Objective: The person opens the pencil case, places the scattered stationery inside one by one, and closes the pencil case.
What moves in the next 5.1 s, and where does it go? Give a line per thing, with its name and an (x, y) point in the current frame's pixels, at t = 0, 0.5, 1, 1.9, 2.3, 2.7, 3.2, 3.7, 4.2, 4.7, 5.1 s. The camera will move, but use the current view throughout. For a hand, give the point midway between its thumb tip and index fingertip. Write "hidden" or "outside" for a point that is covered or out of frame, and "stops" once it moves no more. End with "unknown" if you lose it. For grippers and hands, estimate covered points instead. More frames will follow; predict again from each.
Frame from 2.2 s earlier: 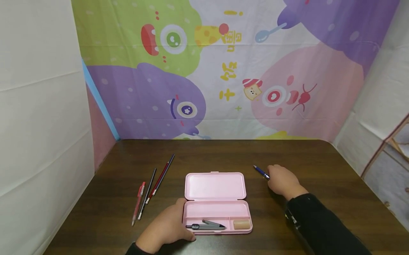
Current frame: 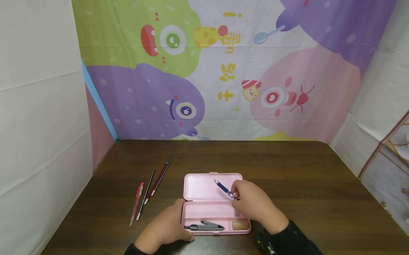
blue pen: (229, 193) (220, 204) (215, 209) (216, 213) (215, 216) (218, 215) stops
left hand: (190, 216) (190, 216) (190, 217) (190, 217) (190, 217) (190, 216) (190, 216) (189, 216) (182, 206) (182, 203) (169, 204)
right hand: (231, 194) (220, 203) (216, 208) (217, 209) (215, 212) (215, 213) (231, 201) (238, 205) (236, 211) stops

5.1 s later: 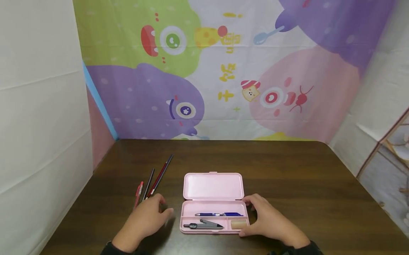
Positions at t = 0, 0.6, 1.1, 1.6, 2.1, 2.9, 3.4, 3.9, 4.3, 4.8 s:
translucent red pen: (137, 200) (137, 200) (138, 192) (139, 191) (144, 182) (174, 177) (197, 185) (207, 190) (212, 193) (215, 204)
left hand: (169, 203) (144, 195) (137, 192) (134, 194) (139, 188) (172, 178) (192, 186) unknown

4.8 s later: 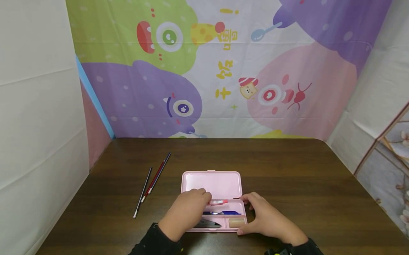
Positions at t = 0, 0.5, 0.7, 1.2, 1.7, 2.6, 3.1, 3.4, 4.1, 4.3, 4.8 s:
dark striped pencil: (143, 192) (143, 192) (143, 192) (143, 192) (143, 192) (143, 192) (143, 192) (143, 189) (142, 183) (142, 181) (145, 177)
left hand: (205, 200) (205, 203) (205, 205) (205, 207) (204, 207) (168, 188) (147, 187) (143, 190) (141, 190) (140, 189) (143, 182)

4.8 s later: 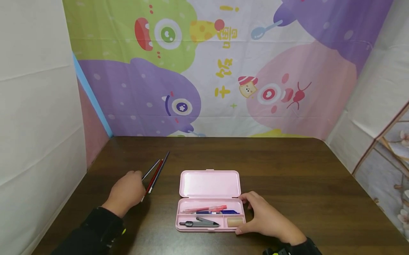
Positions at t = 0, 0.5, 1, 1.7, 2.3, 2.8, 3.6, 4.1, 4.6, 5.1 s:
dark striped pencil: (144, 177) (158, 168) (169, 169) (194, 184) (209, 199) (212, 206) (211, 209) stops
left hand: (141, 182) (156, 169) (166, 170) (188, 182) (203, 194) (203, 202) (203, 205) (201, 207) (204, 208) (200, 204)

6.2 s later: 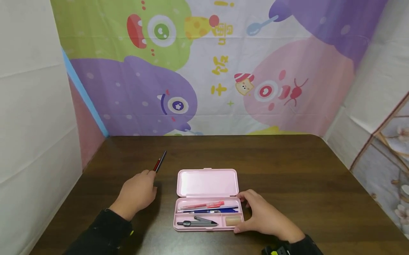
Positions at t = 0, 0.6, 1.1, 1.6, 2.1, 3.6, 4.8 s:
red pencil: (156, 166) (148, 180) (147, 178) (144, 177) (143, 174) (194, 192) (207, 207)
left hand: (156, 181) (144, 186) (144, 185) (144, 186) (142, 181) (186, 193) (195, 205)

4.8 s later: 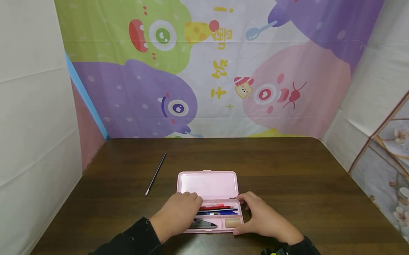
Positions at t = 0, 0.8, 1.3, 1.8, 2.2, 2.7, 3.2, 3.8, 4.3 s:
dark striped pencil: (156, 174) (156, 174) (156, 174) (156, 174) (156, 174) (160, 165) (157, 172) (159, 169) (158, 167)
left hand: (195, 207) (197, 205) (195, 206) (178, 180) (166, 169) (160, 171) (157, 174) stops

